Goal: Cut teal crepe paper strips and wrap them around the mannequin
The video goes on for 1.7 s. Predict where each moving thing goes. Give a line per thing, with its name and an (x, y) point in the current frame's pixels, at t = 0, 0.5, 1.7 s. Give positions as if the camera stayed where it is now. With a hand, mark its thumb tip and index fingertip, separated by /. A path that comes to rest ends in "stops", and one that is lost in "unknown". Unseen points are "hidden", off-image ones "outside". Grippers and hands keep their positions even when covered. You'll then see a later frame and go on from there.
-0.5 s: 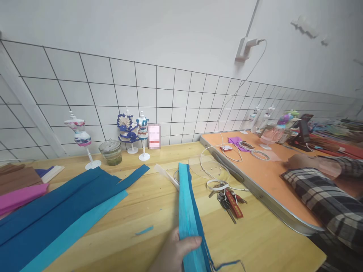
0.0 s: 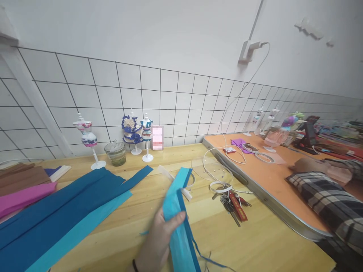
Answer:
teal and dark blue crepe paper strips: (178, 223) (165, 214) (117, 189)
small dark scissors: hidden (216, 226) (185, 178)
left hand: (187, 211)/(184, 201) (169, 195)/(166, 182) (128, 162)/(125, 160)

